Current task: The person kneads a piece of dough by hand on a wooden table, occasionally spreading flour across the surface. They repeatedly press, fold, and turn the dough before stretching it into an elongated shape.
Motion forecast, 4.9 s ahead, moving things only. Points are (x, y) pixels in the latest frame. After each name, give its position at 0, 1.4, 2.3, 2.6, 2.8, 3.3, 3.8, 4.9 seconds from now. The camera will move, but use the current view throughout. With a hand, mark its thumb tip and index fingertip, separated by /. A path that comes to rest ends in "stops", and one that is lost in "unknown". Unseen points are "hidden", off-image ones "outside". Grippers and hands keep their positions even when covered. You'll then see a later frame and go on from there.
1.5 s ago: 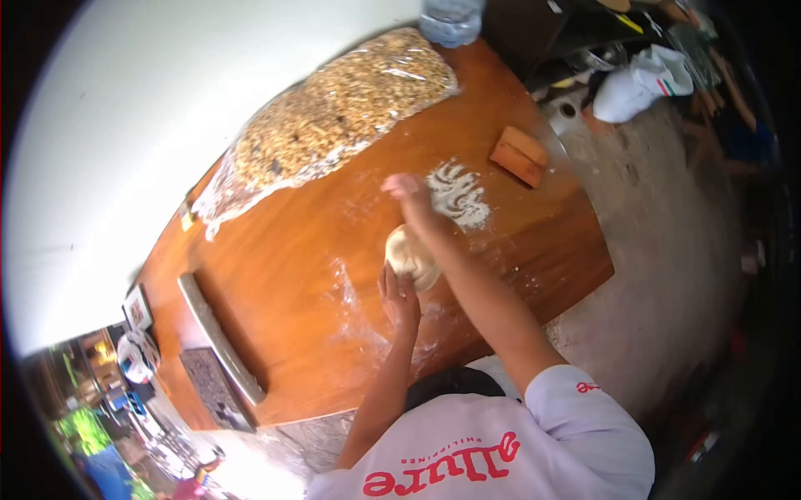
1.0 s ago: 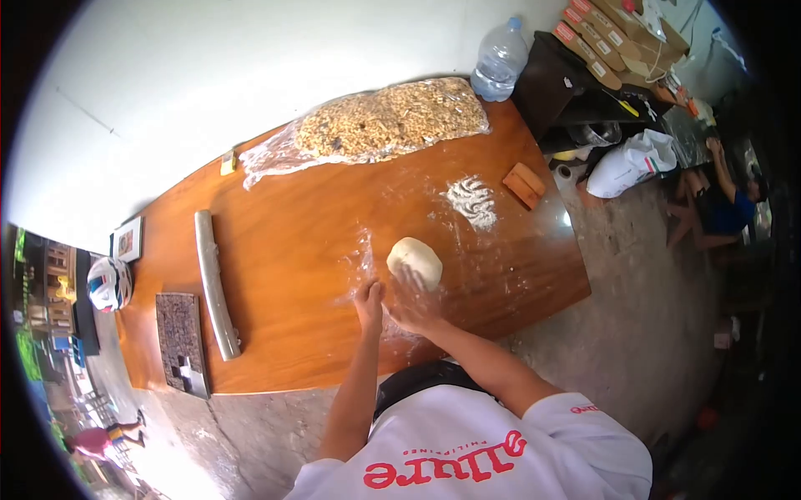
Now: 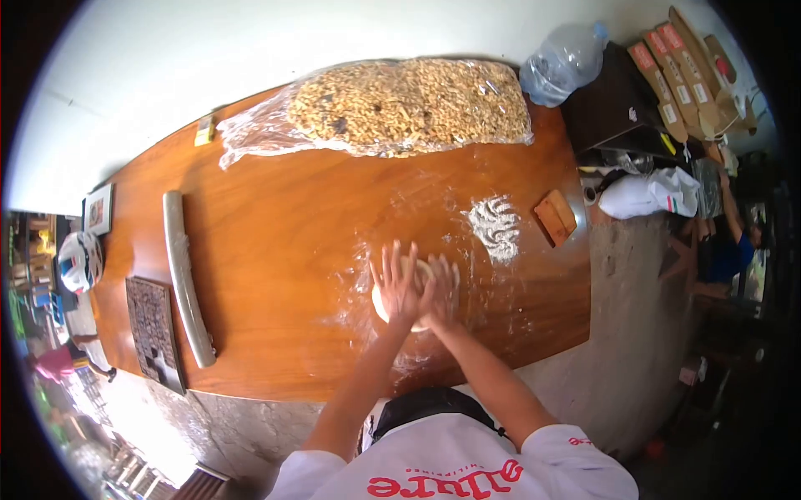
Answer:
ball of pale dough: (408, 295) (428, 348) (434, 267) (448, 286) (453, 302) (427, 339) (422, 340) (436, 262)
left hand: (432, 279)/(414, 245) (432, 364)/(433, 347) (425, 254)/(410, 234) (435, 307)/(412, 289) (437, 326)/(421, 306) (408, 307)/(403, 290) (405, 337)/(401, 327) (422, 215)/(419, 193)
right hand: (409, 290)/(419, 264) (427, 359)/(435, 333) (431, 220)/(436, 199) (417, 276)/(422, 261) (498, 249)/(493, 241) (410, 361)/(413, 337) (418, 303)/(421, 291) (441, 207)/(445, 193)

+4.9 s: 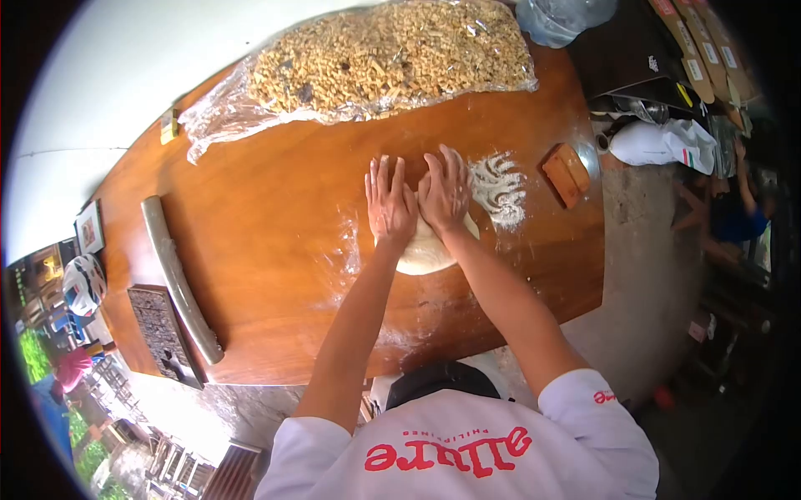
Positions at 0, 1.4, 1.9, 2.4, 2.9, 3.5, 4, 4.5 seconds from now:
ball of pale dough: (425, 237) (421, 285) (424, 297) (438, 320) (443, 312) (432, 254) (425, 270) (446, 306)
left hand: (405, 184)/(399, 158) (427, 285)/(386, 252) (427, 304)/(392, 273) (450, 351)/(464, 339) (462, 341)/(475, 325) (437, 231)/(424, 213) (417, 262)/(399, 245) (444, 350)/(446, 336)
right hand: (427, 173)/(431, 155) (471, 200)/(492, 173) (514, 202)/(515, 195) (439, 233)/(440, 225) (479, 263)/(463, 256) (461, 326)/(449, 310) (475, 288)/(481, 277) (450, 274)/(453, 257)

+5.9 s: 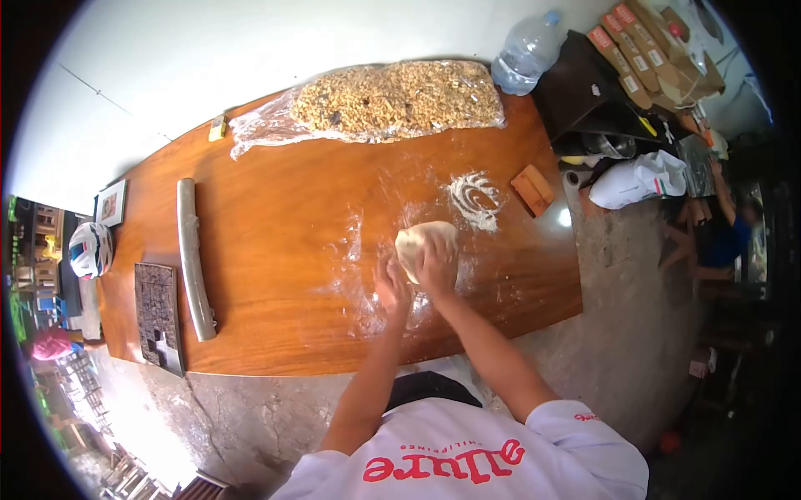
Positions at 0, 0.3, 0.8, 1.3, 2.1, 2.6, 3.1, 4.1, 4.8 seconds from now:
ball of pale dough: (425, 250) (422, 278) (416, 287) (424, 221) (427, 274) (421, 288) (423, 215) (426, 287) (419, 205)
left hand: (391, 260)/(394, 255) (414, 255)/(411, 248) (419, 291)/(421, 272) (404, 221)/(396, 209) (410, 264)/(411, 257) (422, 290)/(419, 266) (402, 197)/(399, 188) (428, 294)/(426, 286) (410, 174)/(409, 165)
right hand: (418, 251)/(423, 234) (414, 307)/(415, 298) (424, 286)/(428, 264) (402, 178)/(402, 169) (433, 255)/(431, 245) (418, 289)/(422, 270) (408, 171)/(407, 156) (430, 281)/(431, 267) (429, 151)/(431, 131)

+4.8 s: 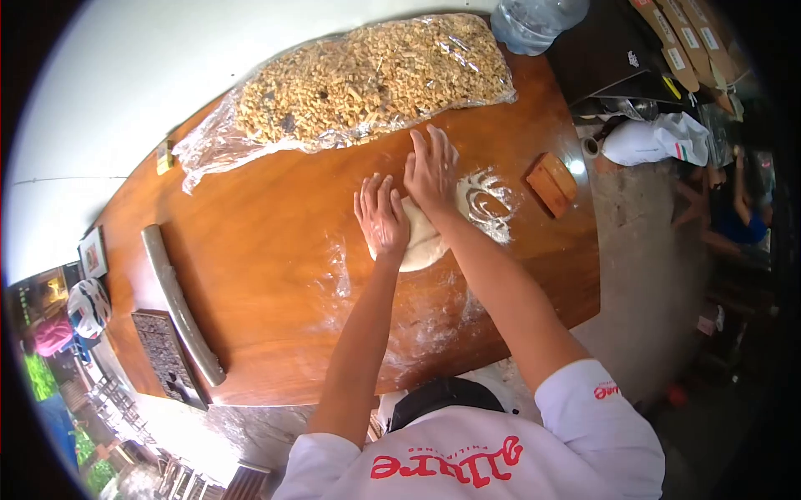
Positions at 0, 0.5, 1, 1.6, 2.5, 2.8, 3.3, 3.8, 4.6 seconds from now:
ball of pale dough: (411, 234) (415, 276) (434, 339) (423, 278) (413, 308) (431, 354) (447, 340) (423, 263) (435, 301)
left hand: (394, 194)/(392, 180) (406, 292)/(397, 283) (429, 331)/(426, 314) (399, 247)/(395, 222) (394, 326)/(390, 316) (419, 345)/(421, 335) (442, 344)/(440, 319) (397, 229)/(391, 203) (394, 284)/(382, 266)
right hand: (417, 155)/(417, 128) (412, 266)/(413, 246) (438, 336)/(440, 323) (415, 239)/(414, 208) (407, 289)/(406, 270) (435, 369)/(440, 361) (448, 349)/(456, 327) (419, 223)/(421, 194) (427, 338)/(429, 308)

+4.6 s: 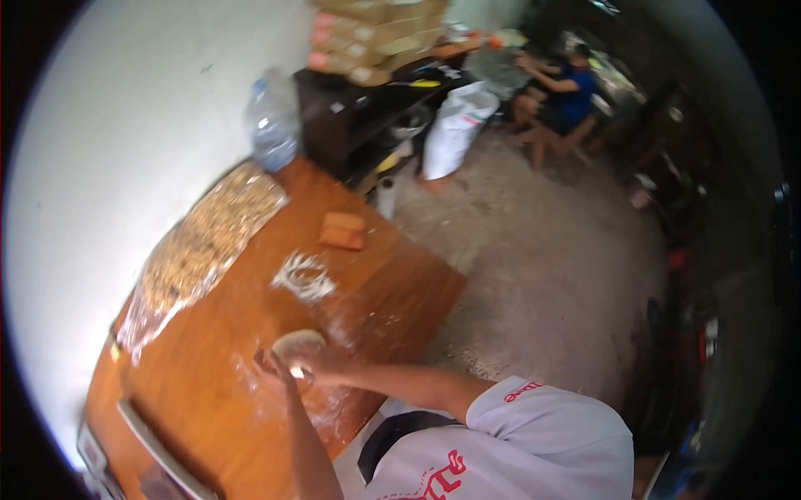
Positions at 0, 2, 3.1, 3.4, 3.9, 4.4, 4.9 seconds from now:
ball of pale dough: (299, 350) hidden (272, 348) (278, 335) (280, 348) (288, 388) (306, 396)
left hand: (266, 352)/(259, 348) (293, 388)/(282, 399) (252, 331)/(242, 319) (246, 332)/(242, 329) (260, 364)/(264, 361) (266, 367)/(272, 366) (289, 380)/(273, 366)
right hand: (304, 375)/(291, 353) (274, 411)/(265, 397) (268, 339)/(260, 315) (250, 327)/(251, 318) (258, 350)/(255, 330) (283, 381)/(280, 374) (290, 382)/(286, 361)

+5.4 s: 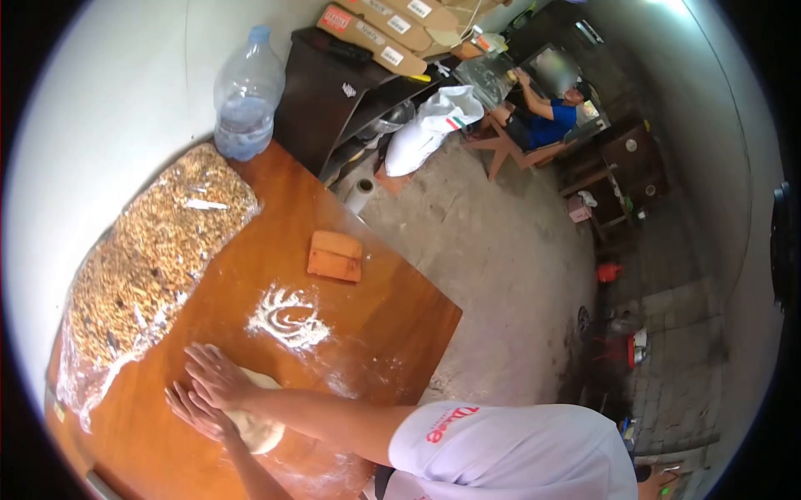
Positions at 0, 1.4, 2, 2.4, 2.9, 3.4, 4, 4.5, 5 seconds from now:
ball of pale dough: (250, 410) (297, 431) (249, 392) (287, 428) (307, 439) (276, 403) (265, 399) (292, 425) (337, 440)
left hand: (193, 395)/(175, 384) (293, 434)/(270, 427) (215, 386)/(198, 373) (251, 445)/(248, 428) (291, 435)/(286, 428) (235, 394)/(222, 379) (251, 395)/(243, 382) (256, 424)/(245, 412) (329, 463)/(307, 447)
right hand: (199, 383)/(190, 362) (288, 422)/(274, 405) (194, 338)/(188, 331) (289, 434)/(272, 417) (307, 428)/(297, 412) (256, 394)/(246, 369) (229, 356)/(219, 349) (320, 463)/(308, 458) (321, 448)/(311, 428)

